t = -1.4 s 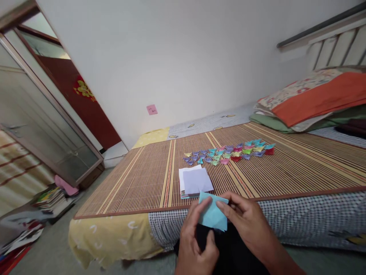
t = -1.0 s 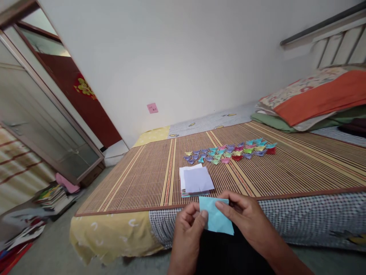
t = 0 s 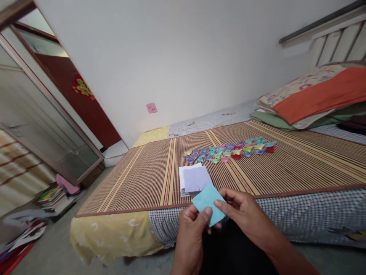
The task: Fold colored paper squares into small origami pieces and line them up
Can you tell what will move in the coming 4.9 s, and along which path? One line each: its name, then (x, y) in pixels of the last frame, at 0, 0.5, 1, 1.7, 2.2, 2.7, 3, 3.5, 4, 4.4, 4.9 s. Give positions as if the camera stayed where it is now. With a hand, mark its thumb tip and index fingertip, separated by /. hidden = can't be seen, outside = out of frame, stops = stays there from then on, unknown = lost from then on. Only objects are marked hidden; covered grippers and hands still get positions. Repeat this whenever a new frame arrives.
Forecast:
light blue origami paper: (209, 205) (206, 200) (211, 214) (211, 213) (211, 215) (212, 216) (212, 216) (206, 217) (210, 224) (217, 219) (221, 217)
left hand: (213, 205)/(217, 203) (207, 202)/(210, 204) (212, 212)/(213, 206) (205, 209)/(203, 203) (204, 207)/(202, 212) (203, 207)/(199, 214) (202, 206)/(197, 209) (200, 204)/(198, 213) (207, 207)/(206, 217) (216, 220)/(210, 221) (208, 209)/(215, 228)
right hand: (213, 198)/(214, 207) (221, 189)/(215, 193) (215, 202)/(217, 209) (213, 203)/(219, 214) (214, 204)/(221, 218) (215, 206)/(222, 215) (212, 205)/(214, 209) (222, 203)/(230, 218) (209, 212)/(218, 223) (212, 206)/(217, 213) (214, 206)/(221, 213)

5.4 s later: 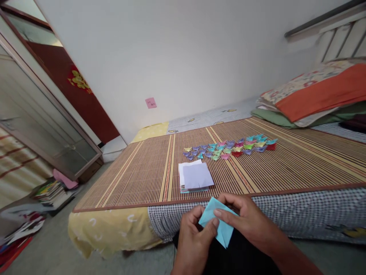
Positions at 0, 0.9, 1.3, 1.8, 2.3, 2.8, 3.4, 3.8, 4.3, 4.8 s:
light blue origami paper: (219, 220) (213, 200) (213, 213) (214, 213) (212, 209) (215, 208) (214, 209) (215, 211) (215, 216) (216, 216)
left hand: (220, 217)/(217, 225) (213, 206)/(216, 203) (213, 210)/(213, 205) (216, 219)/(217, 204) (222, 226)/(217, 201) (214, 208)/(205, 189) (219, 210)/(219, 213) (213, 204)/(215, 215) (213, 206)/(215, 222) (215, 206)/(215, 221)
right hand: (213, 209)/(219, 215) (215, 203)/(212, 202) (223, 212)/(218, 205) (221, 211)/(219, 216) (220, 213)/(217, 219) (217, 207)/(225, 220) (219, 208)/(225, 223) (218, 208)/(225, 225) (220, 209)/(224, 218) (221, 211)/(226, 221)

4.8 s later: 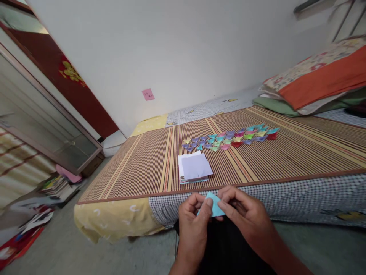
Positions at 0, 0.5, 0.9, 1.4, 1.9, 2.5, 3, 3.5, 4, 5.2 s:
left hand: (212, 196)/(213, 209) (216, 200)/(217, 212) (216, 201)/(217, 214) (223, 209)/(220, 218) (218, 205)/(219, 218) (223, 205)/(220, 219) (220, 206)/(220, 219) (221, 208)/(225, 221) (222, 207)/(221, 218) (221, 206)/(222, 216)
right hand: (219, 200)/(223, 208) (222, 202)/(224, 207) (223, 203)/(228, 209) (218, 202)/(225, 211) (220, 203)/(211, 200) (223, 201)/(212, 199) (224, 203)/(216, 199) (219, 208)/(218, 206) (226, 205)/(215, 200) (225, 204)/(224, 212)

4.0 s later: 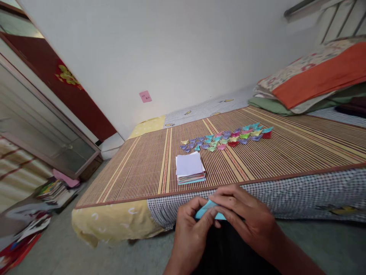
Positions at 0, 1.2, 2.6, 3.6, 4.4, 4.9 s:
light blue origami paper: (210, 210) (209, 209) (209, 209) (206, 201) (215, 207) (217, 206)
left hand: (218, 206)/(217, 217) (216, 205)/(217, 215) (213, 205)/(215, 217) (209, 199)/(207, 210) (216, 207)/(213, 216) (213, 210)/(212, 220)
right hand: (221, 204)/(210, 199) (220, 203)/(219, 211) (212, 203)/(214, 210) (217, 203)/(221, 221) (216, 198)/(219, 210) (219, 196)/(223, 208)

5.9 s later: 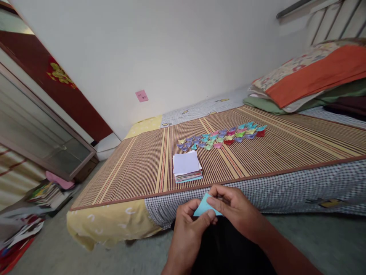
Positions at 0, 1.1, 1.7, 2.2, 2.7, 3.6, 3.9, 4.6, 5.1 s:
light blue origami paper: (206, 206) (209, 207) (205, 200) (202, 202) (196, 196) (203, 208) (203, 211) (210, 215) (212, 217)
left hand: (215, 209)/(213, 217) (212, 209)/(210, 220) (209, 205)/(208, 210) (207, 202)/(204, 198) (196, 205)/(196, 197) (197, 211)/(198, 203) (198, 209)/(200, 207) (204, 213)/(209, 213) (204, 213)/(211, 216)
right hand: (205, 200)/(212, 208) (207, 196)/(213, 205) (207, 191)/(209, 196) (204, 195)/(204, 199) (201, 200)/(201, 196) (206, 200)/(198, 200) (210, 201)/(200, 202) (209, 197)/(207, 202) (210, 195)/(206, 203)

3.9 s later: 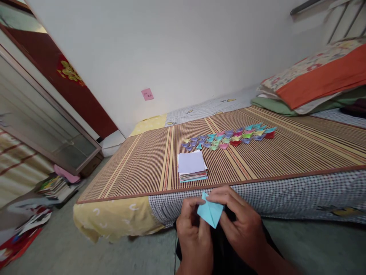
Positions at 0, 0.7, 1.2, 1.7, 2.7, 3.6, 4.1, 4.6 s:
light blue origami paper: (210, 211) (217, 215) (219, 217) (221, 214) (209, 207) (210, 215) (201, 206) (203, 209)
left hand: (204, 209)/(207, 207) (211, 213)/(216, 213) (210, 214)/(219, 217) (214, 209)/(213, 204) (208, 197)/(221, 208) (214, 206)/(214, 218) (200, 197)/(200, 208) (204, 200)/(202, 210)
right hand: (218, 201)/(208, 202) (217, 197)/(214, 203) (218, 196)/(214, 204) (218, 194)/(220, 205) (217, 198)/(220, 210) (205, 198)/(209, 208) (215, 199)/(204, 194) (211, 208)/(203, 216)

